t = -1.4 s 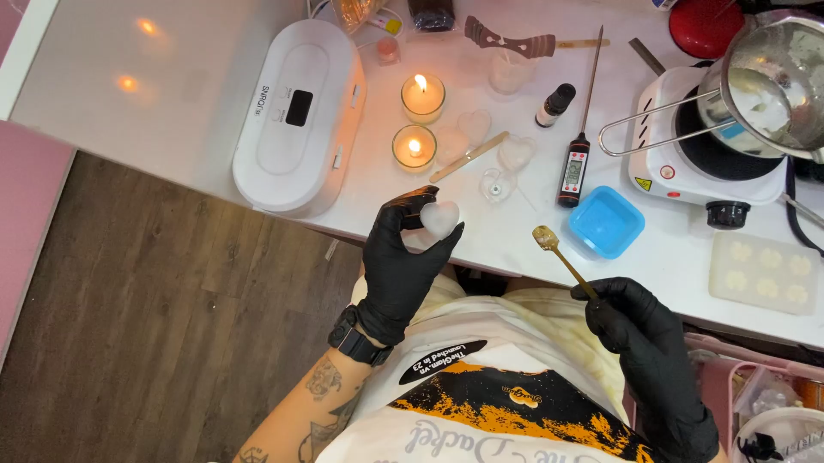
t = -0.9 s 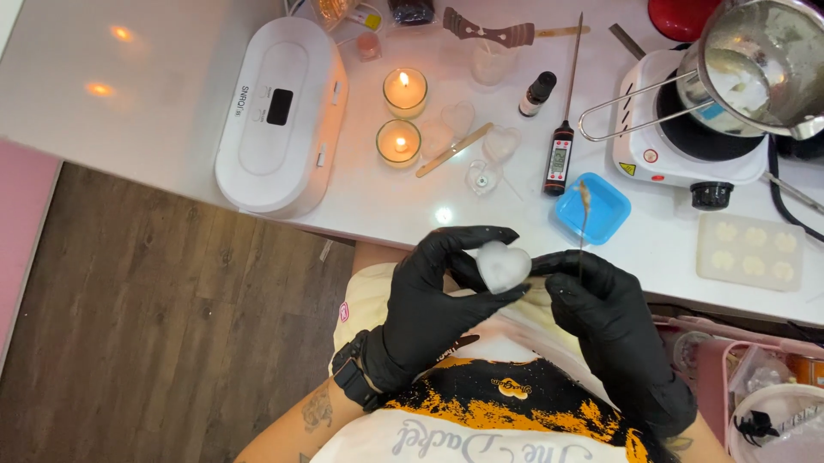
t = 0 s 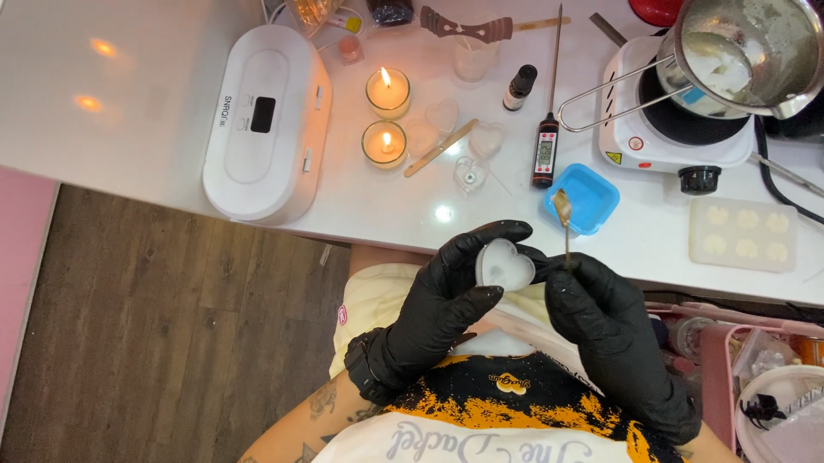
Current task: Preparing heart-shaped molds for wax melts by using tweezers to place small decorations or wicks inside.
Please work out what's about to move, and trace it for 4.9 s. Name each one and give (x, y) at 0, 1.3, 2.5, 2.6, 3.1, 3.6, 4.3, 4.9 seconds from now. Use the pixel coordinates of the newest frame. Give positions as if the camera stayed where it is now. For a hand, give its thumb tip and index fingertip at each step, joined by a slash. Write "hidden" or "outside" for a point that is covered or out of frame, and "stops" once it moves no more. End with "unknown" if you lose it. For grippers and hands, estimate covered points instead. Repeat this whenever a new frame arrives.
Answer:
translucent heart-shaped mold with wax: (505, 266) (477, 265) (482, 279) (485, 277) (434, 262) (415, 275) (420, 270) (454, 263)
small gold spoon: (566, 234) (501, 260) (491, 276) (493, 276) (676, 221) (584, 201) (626, 208) (626, 208)
slim silver metal scraping tool: (791, 175) (791, 175) (791, 175) (791, 175) (791, 175) (791, 175) (791, 175) (744, 157)
left hand: (503, 295)/(514, 230) (504, 279)/(524, 229) (501, 271)/(516, 242) (498, 281)/(520, 242) (417, 232)/(440, 237) (403, 237)/(418, 245) (413, 235)/(427, 243) (479, 258)/(467, 242)
right hand: (558, 288)/(549, 272) (548, 291)/(523, 247) (527, 307)/(513, 279) (530, 307)/(516, 282) (675, 246)/(681, 224) (588, 225)/(586, 194) (689, 223)/(695, 199) outside

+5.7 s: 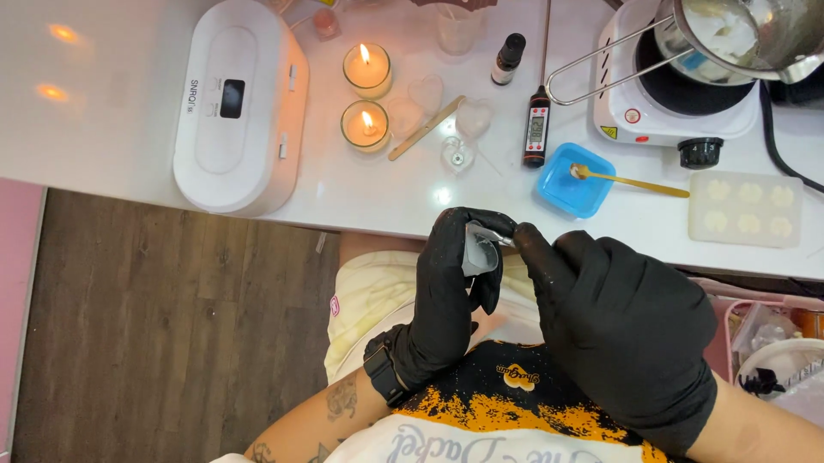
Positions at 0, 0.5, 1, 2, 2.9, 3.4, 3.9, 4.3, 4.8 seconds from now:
translucent heart-shaped mold with wax: (479, 251) (476, 245) (466, 249) (467, 266) (469, 261) (460, 224) (471, 263) (474, 250) (489, 265)
slim silver metal scraping tool: (496, 238) (487, 231) (481, 234) (494, 255) (488, 251) (554, 236) (609, 252) (552, 324) (599, 278)
left hand: (465, 224)/(507, 234) (488, 246)/(496, 211) (479, 240)/(477, 224) (493, 277)/(484, 232) (500, 272)/(493, 258) (442, 183)/(489, 221) (492, 274)/(496, 203) (470, 205)/(500, 245) (490, 218)/(520, 271)
right hand: (561, 284)/(527, 227) (541, 313)/(519, 216) (559, 299)/(526, 215) (562, 299)/(516, 230) (537, 287)/(505, 234) (581, 264)/(554, 223) (645, 257)/(625, 254) (572, 321)/(546, 289) (614, 311)/(597, 285)

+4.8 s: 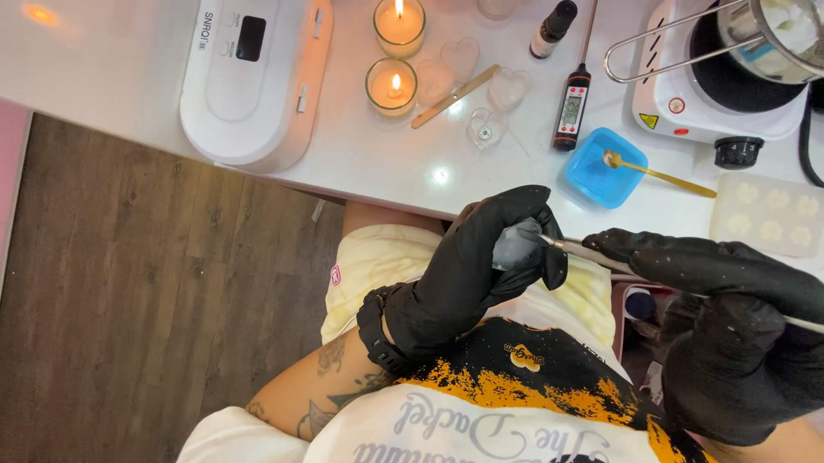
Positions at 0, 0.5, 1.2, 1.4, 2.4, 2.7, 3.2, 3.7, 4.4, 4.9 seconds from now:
translucent heart-shaped mold with wax: (518, 246) (499, 230) (501, 245) (538, 255) (507, 251) (503, 251) (489, 250) (507, 247) stops
slim silver metal scraping tool: (631, 270) (633, 281) (576, 264) (570, 278) (531, 250) (531, 246) (515, 247) (526, 243) (532, 238) (520, 240)
left hand: (525, 197)/(549, 255) (491, 185)/(531, 229) (524, 232)/(521, 192) (534, 262)/(545, 213) (516, 249)/(501, 197) (516, 246)/(506, 191) (523, 240)/(509, 202) (506, 253)/(508, 196) (490, 186)/(536, 215) (538, 237)/(547, 226)
right hand: (646, 305)/(625, 278) (651, 290)/(611, 251) (647, 298)/(627, 264) (609, 309)/(603, 278) (563, 277)/(568, 257) (556, 258)/(564, 254) (542, 275)/(555, 268) (566, 281)/(565, 248) (561, 267)/(560, 249) (557, 260)/(581, 252)

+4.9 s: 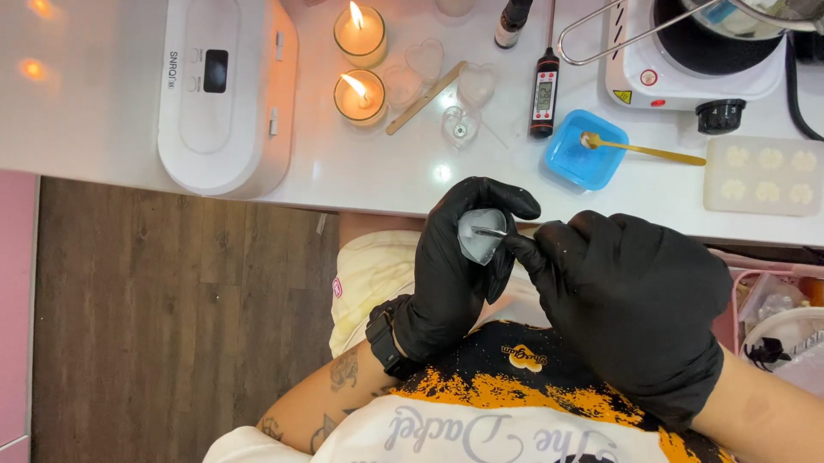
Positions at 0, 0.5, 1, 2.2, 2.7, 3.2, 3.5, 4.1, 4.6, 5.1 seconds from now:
translucent heart-shaped mold with wax: (482, 235) (485, 241) (487, 248) (492, 275) (488, 267) (489, 267) (490, 268) (490, 268) (500, 261) (497, 266)
slim silver metal scraping tool: (496, 233) (504, 234) (507, 244) (502, 256) (501, 252) (513, 262) (510, 260) (504, 257) stops
left hand: (515, 228)/(523, 216) (524, 241)/(530, 214) (529, 252)/(551, 183) (501, 265)/(506, 241) (512, 269)/(530, 225) (505, 239)/(548, 232) (508, 248)/(547, 243) (499, 265)/(511, 235) (509, 227)/(549, 208) (515, 265)/(532, 230)
right hand: (535, 250)/(559, 240) (537, 253)/(560, 247) (538, 274)/(552, 256) (561, 292)/(526, 227) (561, 284)/(545, 235) (552, 306)/(550, 258) (536, 288)/(560, 270) (551, 296)/(550, 266) (531, 281)/(548, 275) (535, 277)/(545, 270)

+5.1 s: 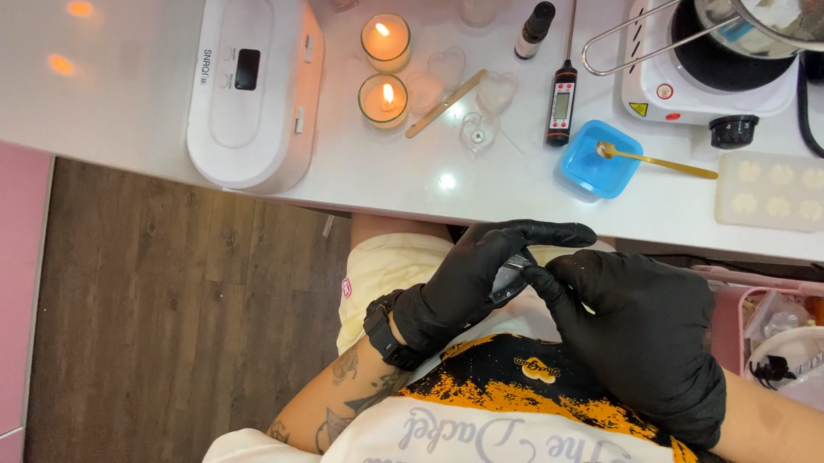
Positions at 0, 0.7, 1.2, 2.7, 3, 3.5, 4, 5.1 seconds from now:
translucent heart-shaped mold with wax: (509, 275) (507, 256) (512, 261) (507, 264) (505, 257) (489, 249) (500, 241) (570, 212)
slim silver metal scraping tool: (516, 266) (505, 258) (512, 263) (510, 271) (506, 262) (481, 265) (477, 261) outside
left hand: (525, 275)/(544, 241) (506, 207)/(550, 187) (509, 221)/(551, 190) (534, 273)/(547, 243) (529, 244)/(550, 205) (516, 219)/(529, 181) (544, 214)/(501, 140) (602, 188)/(651, 161)
right hand: (547, 285)/(557, 279) (527, 273)/(541, 283) (537, 268)/(542, 291) (541, 287)/(550, 283) (541, 280)/(553, 282) (505, 277)/(520, 282) (500, 268)/(505, 285) outside

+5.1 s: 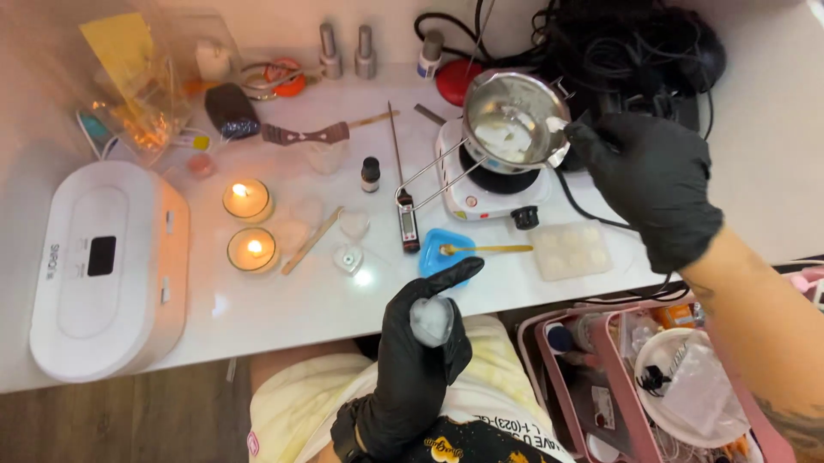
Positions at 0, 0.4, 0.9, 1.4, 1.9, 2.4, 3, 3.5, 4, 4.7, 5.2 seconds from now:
translucent heart-shaped mold with wax: (431, 320) (415, 329) (410, 342) (414, 340) (413, 340) (415, 341) (427, 336) (415, 336) (415, 335) (439, 346) (436, 354)
slim silver metal scraping tool: (561, 126) (568, 112) (658, 178) (561, 256) (551, 253) (548, 254) (568, 260) (540, 241) (541, 242) (477, 343) (450, 342)
black hot plate knob: (525, 217) (525, 217) (525, 217) (544, 244) (539, 241) (537, 242) (540, 236) (533, 234) (535, 233) (527, 233) (527, 233)
left hand: (443, 297)/(475, 267) (411, 294)/(460, 279) (410, 302)/(460, 297) (427, 317)/(449, 313) (403, 305)/(444, 307) (407, 302)/(461, 301) (446, 319)/(473, 300) (421, 306)/(461, 297) (424, 309)/(458, 302) (461, 343)/(469, 326) (460, 348)/(458, 288)
right hand: (574, 137)/(589, 149) (547, 112)/(581, 109) (656, 199)/(649, 195) (541, 258)/(563, 252) (529, 253)/(557, 248) (530, 253)/(557, 250) (549, 262)/(571, 253) (529, 243)/(547, 241) (530, 245)/(550, 240) (496, 352)/(497, 332) (485, 358)/(493, 340)

